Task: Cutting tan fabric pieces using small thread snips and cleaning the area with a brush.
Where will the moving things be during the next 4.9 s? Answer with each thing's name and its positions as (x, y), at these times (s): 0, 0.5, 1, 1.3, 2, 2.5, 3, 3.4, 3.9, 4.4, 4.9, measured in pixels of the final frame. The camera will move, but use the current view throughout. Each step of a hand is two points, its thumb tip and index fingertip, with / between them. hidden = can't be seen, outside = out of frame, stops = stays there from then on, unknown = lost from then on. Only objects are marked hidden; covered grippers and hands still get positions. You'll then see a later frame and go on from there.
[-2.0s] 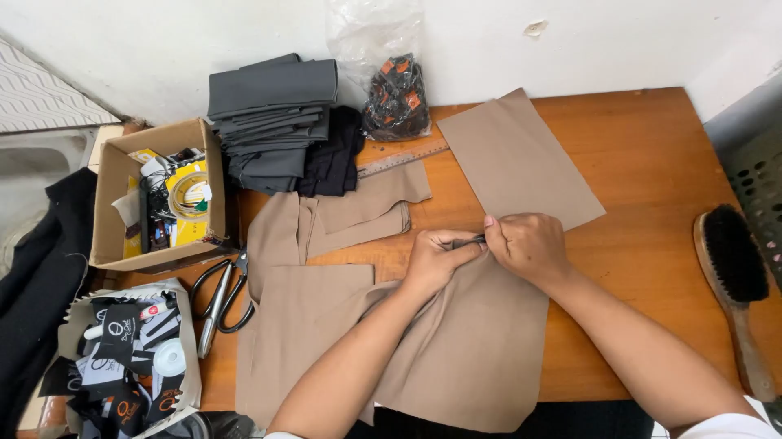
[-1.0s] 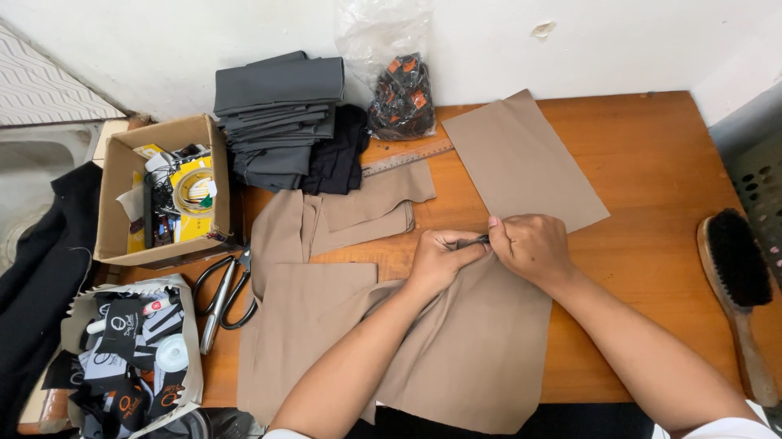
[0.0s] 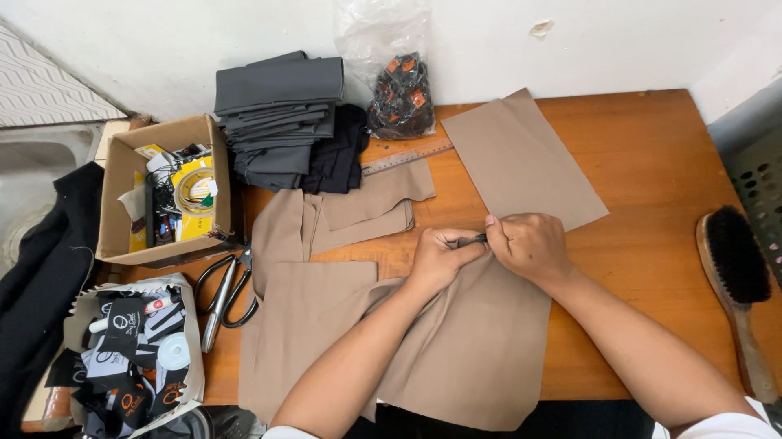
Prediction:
small black thread snips: (485, 238) (487, 238) (499, 231) (517, 233) (516, 225) (503, 225) (489, 237) stops
left hand: (488, 249)/(486, 236) (489, 252)/(484, 239) (484, 252)/(485, 241) (484, 252)/(470, 224) (491, 251)/(482, 230) (484, 245)/(475, 224) (487, 247)/(482, 227) (485, 249)/(485, 231) (481, 250)/(481, 236) (483, 249)/(482, 236) (491, 248)/(486, 223)
right hand: (495, 216)/(516, 250) (497, 216)/(514, 253) (508, 212)/(516, 248) (486, 244)/(487, 241) (484, 224)/(481, 230) (508, 204)/(514, 240) (494, 218)/(517, 251) stops

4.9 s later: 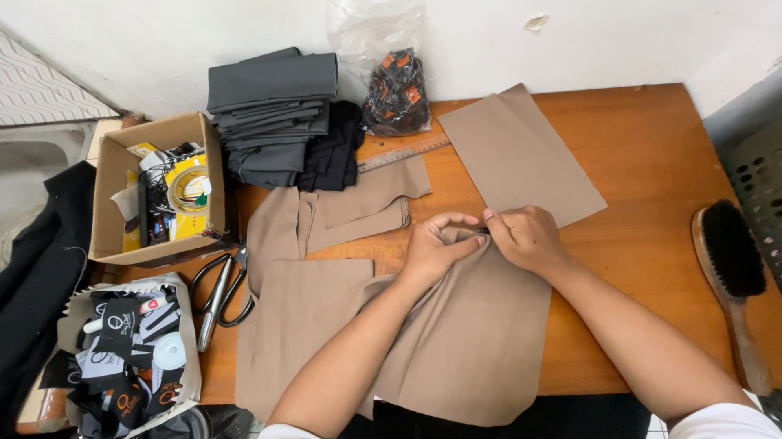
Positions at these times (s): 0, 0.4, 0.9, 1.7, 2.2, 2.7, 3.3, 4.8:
tan fabric piece: (467, 328) (466, 328) (468, 328) (468, 328) (467, 328) (468, 329) (467, 328) (451, 291)
small black thread snips: (486, 230) (483, 233) (484, 232) (486, 232) (486, 232) (487, 234) (486, 233) (543, 199)
left hand: (488, 242)/(482, 218) (485, 244)/(480, 221) (486, 243)/(481, 218) (487, 243)/(480, 215) (483, 245)/(476, 211) (485, 246)/(477, 214) (484, 243)/(477, 213) (404, 189)/(418, 181)
right hand: (492, 211)/(512, 246) (489, 213)/(505, 247) (488, 212)/(507, 246) (489, 213)/(512, 247) (490, 212)/(512, 249) (491, 210)/(514, 249) (490, 209)/(514, 245) (505, 210)/(508, 203)

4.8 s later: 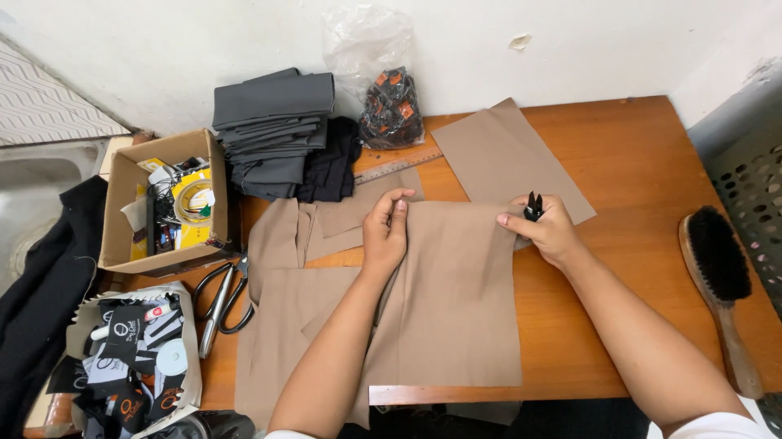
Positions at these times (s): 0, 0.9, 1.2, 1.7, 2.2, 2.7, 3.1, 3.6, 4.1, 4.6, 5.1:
tan fabric piece: (446, 299) (443, 328) (434, 332) (431, 332) (429, 333) (423, 325) (418, 315) (416, 322) stops
small black thread snips: (534, 209) (508, 241) (509, 238) (505, 232) (503, 232) (498, 244) (499, 238) (478, 241) stops
left hand: (399, 200)/(412, 192) (481, 257)/(470, 241) (477, 253)/(470, 247) (476, 258)/(468, 250) (476, 260)/(470, 252) (469, 246)/(462, 237) (469, 245)/(462, 232) (476, 249)/(472, 239) (478, 252)/(472, 243) stops
right hand: (498, 219)/(501, 213) (474, 246)/(474, 241) (476, 245)/(475, 238) (471, 235)/(470, 230) (469, 238)/(469, 230) (464, 261)/(473, 245) (475, 246)/(470, 241) (483, 227)/(484, 260) (481, 228)/(487, 262) (480, 229)/(496, 263) (478, 227)/(495, 263)

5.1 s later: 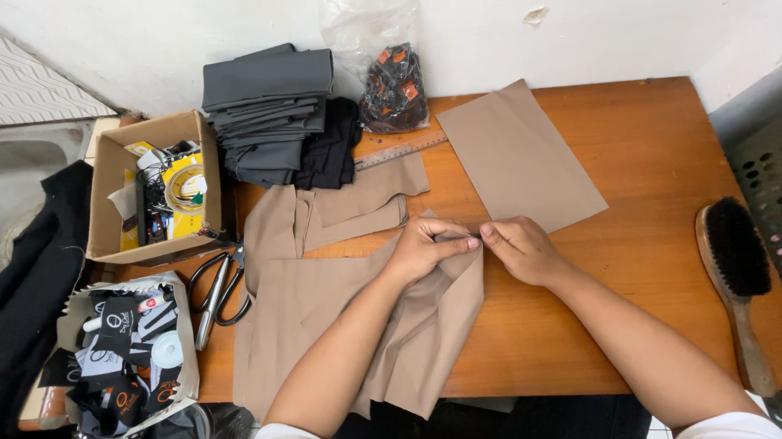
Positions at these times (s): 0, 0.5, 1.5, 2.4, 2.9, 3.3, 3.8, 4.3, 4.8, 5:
left hand: (482, 248)/(478, 239) (484, 243)/(479, 232) stops

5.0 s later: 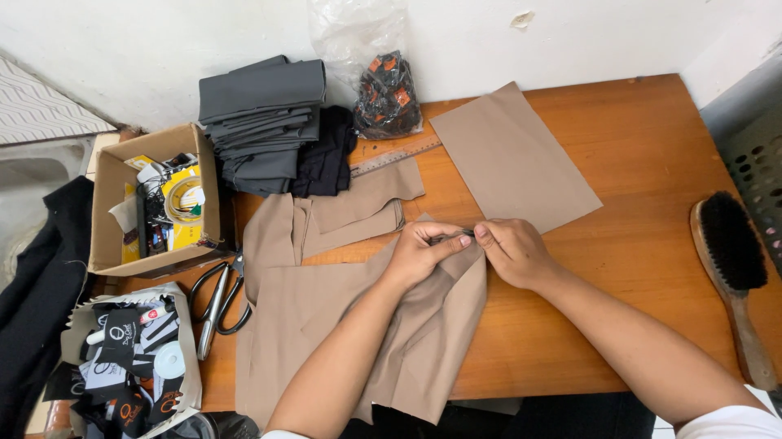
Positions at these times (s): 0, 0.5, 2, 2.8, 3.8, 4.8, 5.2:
tan fabric piece: (424, 321) (425, 321) (427, 323) (425, 320) (428, 312) (466, 325) (466, 345)
small black thread snips: (474, 232) (474, 233) (473, 236) (483, 226) (505, 220) (621, 430) outside
left hand: (473, 240)/(473, 233) (475, 242)/(475, 234) (477, 245)/(476, 236) (469, 230)/(469, 224) (455, 227)/(439, 184) (486, 426)/(487, 376) outside
right hand: (481, 220)/(493, 253) (480, 221)/(493, 252) (479, 223)/(492, 254) (489, 216)/(489, 248) (477, 220)/(479, 222) (593, 410)/(599, 397) outside

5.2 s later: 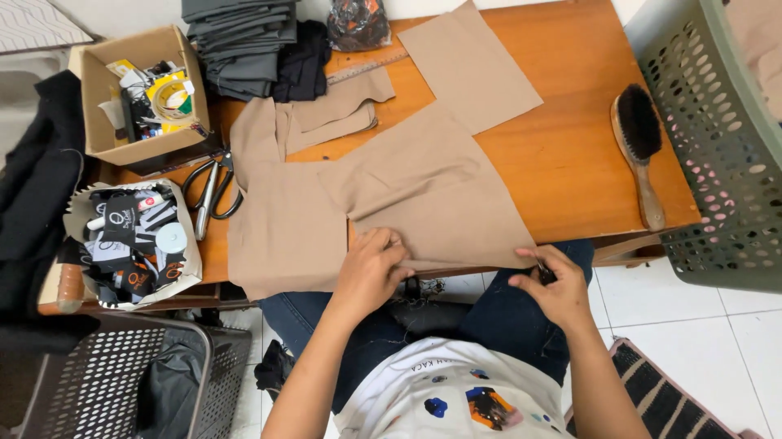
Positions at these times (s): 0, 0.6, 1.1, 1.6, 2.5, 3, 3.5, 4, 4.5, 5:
tan fabric piece: (430, 189) (398, 272) (417, 222) (413, 223) (396, 235) (410, 223) (417, 224) stops
small black thread snips: (545, 273) (493, 314) (490, 285) (493, 287) (437, 264) (433, 240) (502, 306) (489, 319) stops
left hand: (408, 275)/(406, 264) (406, 153)/(403, 153) (445, 163)/(439, 132) (460, 341)/(468, 316) (455, 305)/(450, 310) (461, 277)/(439, 264) (468, 277)/(453, 269) (478, 276)/(461, 266) (481, 285)/(466, 274) (479, 285)/(467, 278)
right hand: (514, 271)/(517, 255) (468, 317)/(462, 294) (469, 281)/(476, 294) (474, 286)/(475, 288) (411, 264)/(424, 268) (407, 238)/(432, 246) (509, 288)/(485, 294) (494, 294)/(477, 312) (494, 295)/(480, 317) (492, 297)/(482, 321)

